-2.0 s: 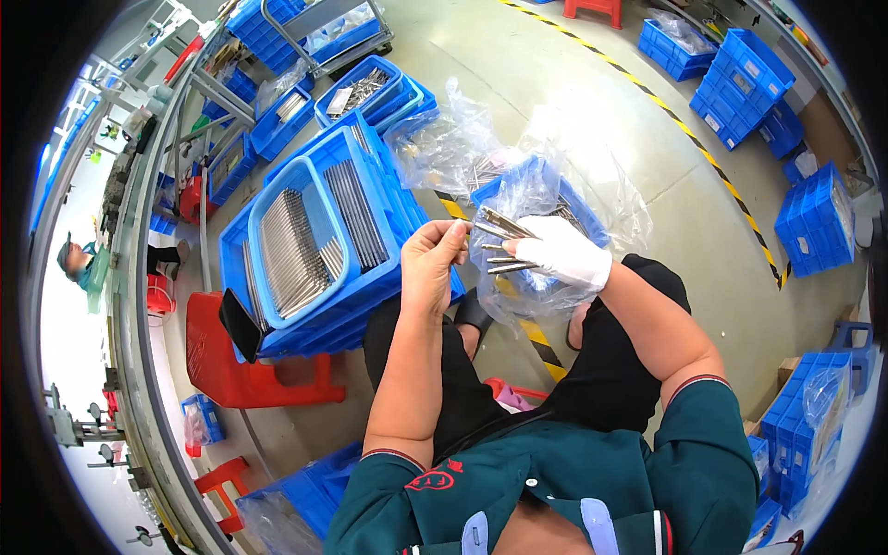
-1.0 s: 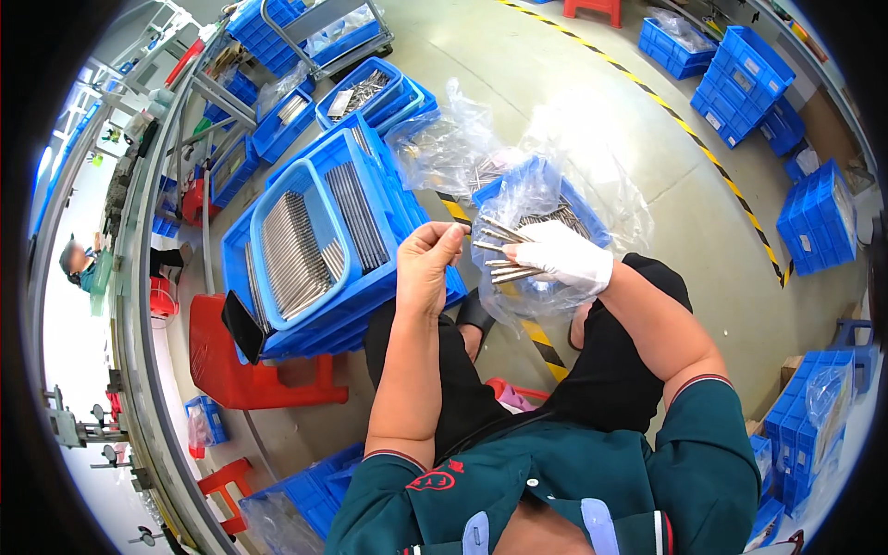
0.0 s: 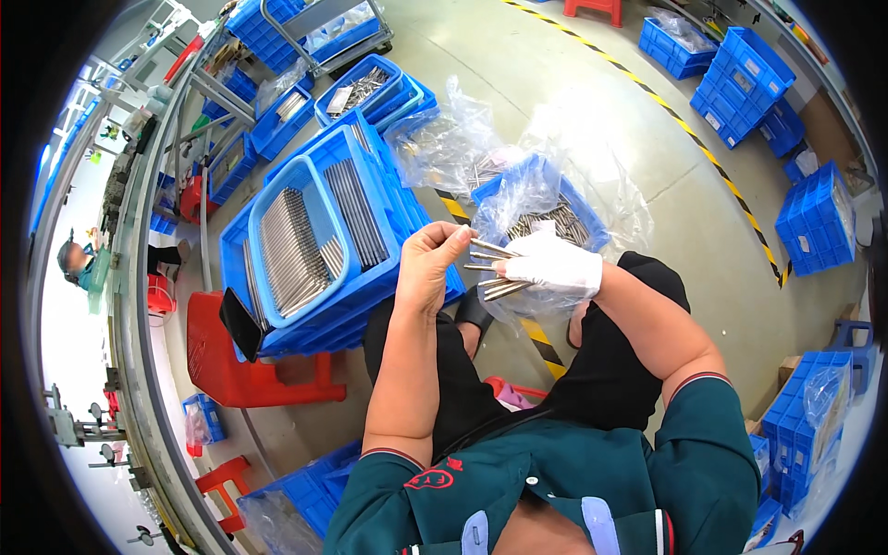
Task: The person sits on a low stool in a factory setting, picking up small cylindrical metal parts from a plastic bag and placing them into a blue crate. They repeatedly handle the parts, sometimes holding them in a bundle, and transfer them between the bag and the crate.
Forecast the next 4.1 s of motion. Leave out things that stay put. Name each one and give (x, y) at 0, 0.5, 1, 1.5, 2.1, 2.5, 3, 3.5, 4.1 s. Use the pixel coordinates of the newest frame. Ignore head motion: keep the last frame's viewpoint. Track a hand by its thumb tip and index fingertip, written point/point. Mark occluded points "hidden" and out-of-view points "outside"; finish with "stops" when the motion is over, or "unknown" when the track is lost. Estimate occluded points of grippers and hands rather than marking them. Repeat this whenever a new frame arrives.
bundle of short metal rods: (499, 268) (501, 271) (486, 273) (489, 267) (301, 224) (304, 206) stops
left hand: (466, 230)/(468, 234) (464, 235)/(466, 237) (447, 216)/(467, 224) (469, 218)/(486, 225) (483, 217)/(499, 236) (486, 214)/(505, 237) (480, 214)/(498, 236) (488, 216)/(503, 234) (486, 219)/(502, 227)
right hand: (498, 269)/(513, 279) (501, 274)/(516, 284) (490, 295)/(498, 270) (486, 288)/(478, 276) (313, 216)/(315, 217) (316, 196)/(320, 198) stops

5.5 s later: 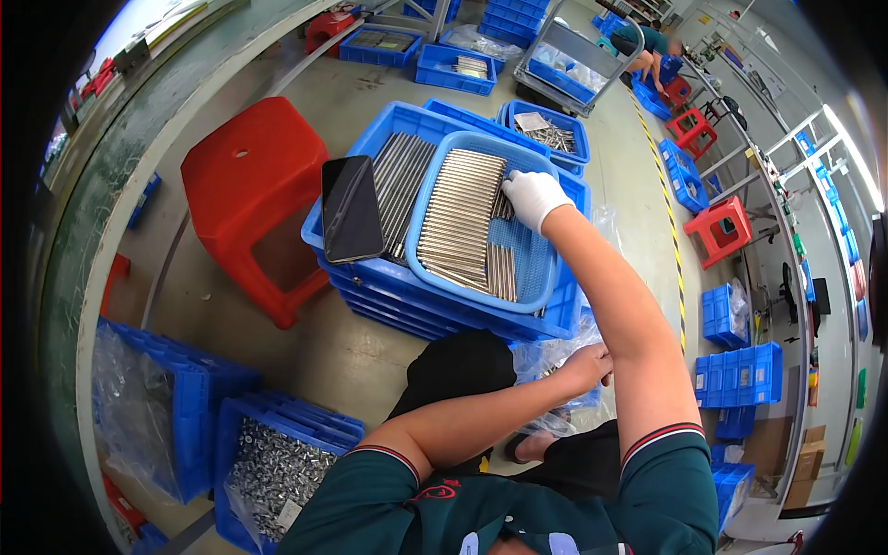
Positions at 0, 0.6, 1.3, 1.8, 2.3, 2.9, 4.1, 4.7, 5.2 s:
bundle of short metal rods: hidden hidden hidden hidden hidden hidden hidden (575, 361) (648, 357)
left hand: (616, 360)/(619, 370) (618, 358)/(619, 368) (609, 351)/(607, 356) (605, 357)/(604, 363) (606, 357)/(605, 365) (607, 360)/(605, 369) (606, 362)/(602, 370) (607, 346)/(606, 356) (610, 332)/(609, 339)
right hand: (519, 194)/(515, 193) (526, 196)/(516, 195) (610, 347)/(608, 344) (551, 386)/(549, 384) (539, 382)/(537, 383) (538, 385)/(536, 381) (532, 367)/(532, 367) (575, 369)/(570, 366) (645, 365)/(634, 367)

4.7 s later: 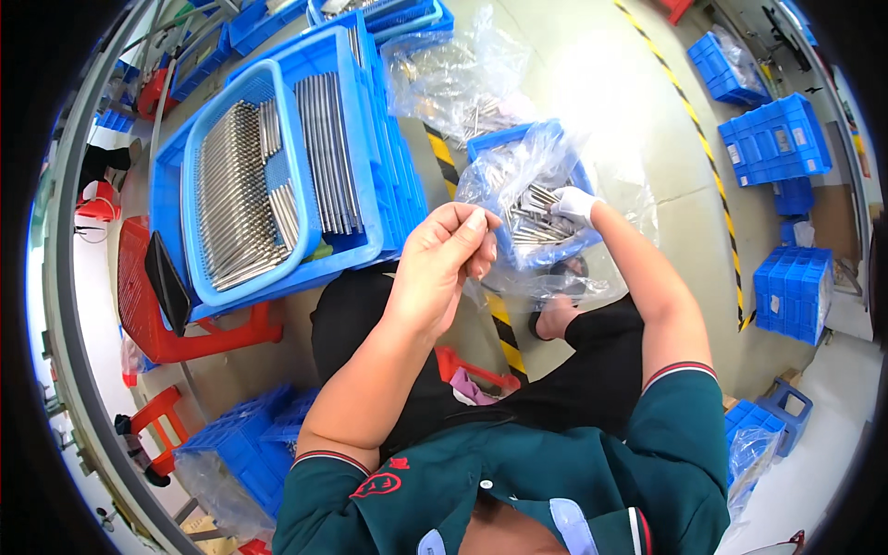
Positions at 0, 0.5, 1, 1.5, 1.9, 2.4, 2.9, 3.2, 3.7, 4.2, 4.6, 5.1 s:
bundle of short metal rods: (545, 200) (573, 191) (548, 202) (539, 210) (542, 215) (542, 218) (537, 210) (539, 223) (581, 257) (608, 267) (599, 285) (584, 286)
left hand: (477, 213)/(492, 225) (472, 187)/(486, 195) (470, 192)/(489, 197) (490, 208)/(500, 213) (490, 215)/(504, 219) (485, 225)/(504, 223) (489, 213)/(492, 212) (483, 204)/(484, 218) (563, 257)/(546, 264) (571, 250)/(556, 250) (581, 262)/(568, 270) (567, 276)/(559, 277)
right hand: (550, 210)/(544, 208) (572, 208)/(559, 216) (547, 215)/(549, 228) (542, 226)/(540, 224) (542, 232)/(539, 225) (540, 234)/(532, 226) (538, 232)/(540, 237) (539, 241)/(541, 241) (572, 276)/(573, 266) (605, 277)/(606, 279) (601, 289)/(601, 286) (587, 302)/(582, 282)

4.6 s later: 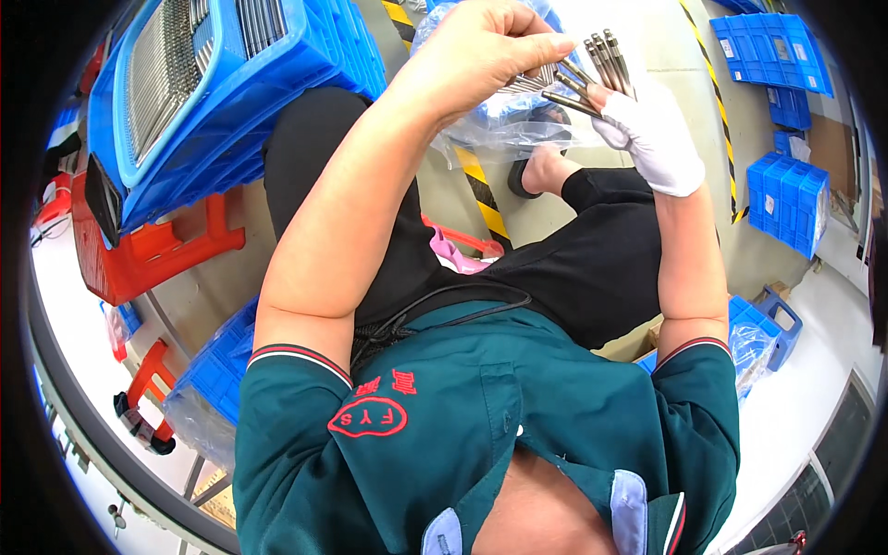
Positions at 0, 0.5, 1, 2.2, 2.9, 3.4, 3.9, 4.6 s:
bundle of short metal rods: (591, 79) (572, 81) (541, 49) (531, 22) (498, 39) (494, 40) (492, 39) (492, 31)
left hand: (565, 41)/(550, 59) (549, 51)/(539, 60) (489, 16)/(501, 31) outside (470, 20)/(459, 29) (467, 18)/(464, 20) (449, 15)/(456, 18) (459, 7)/(469, 11)
right hand: (595, 88)/(594, 90) (579, 95)/(569, 81) (549, 67)/(548, 76) (529, 28)/(526, 58) (493, 41)/(509, 65) (492, 44)/(507, 64) (494, 40)/(504, 57) (496, 35)/(506, 53)

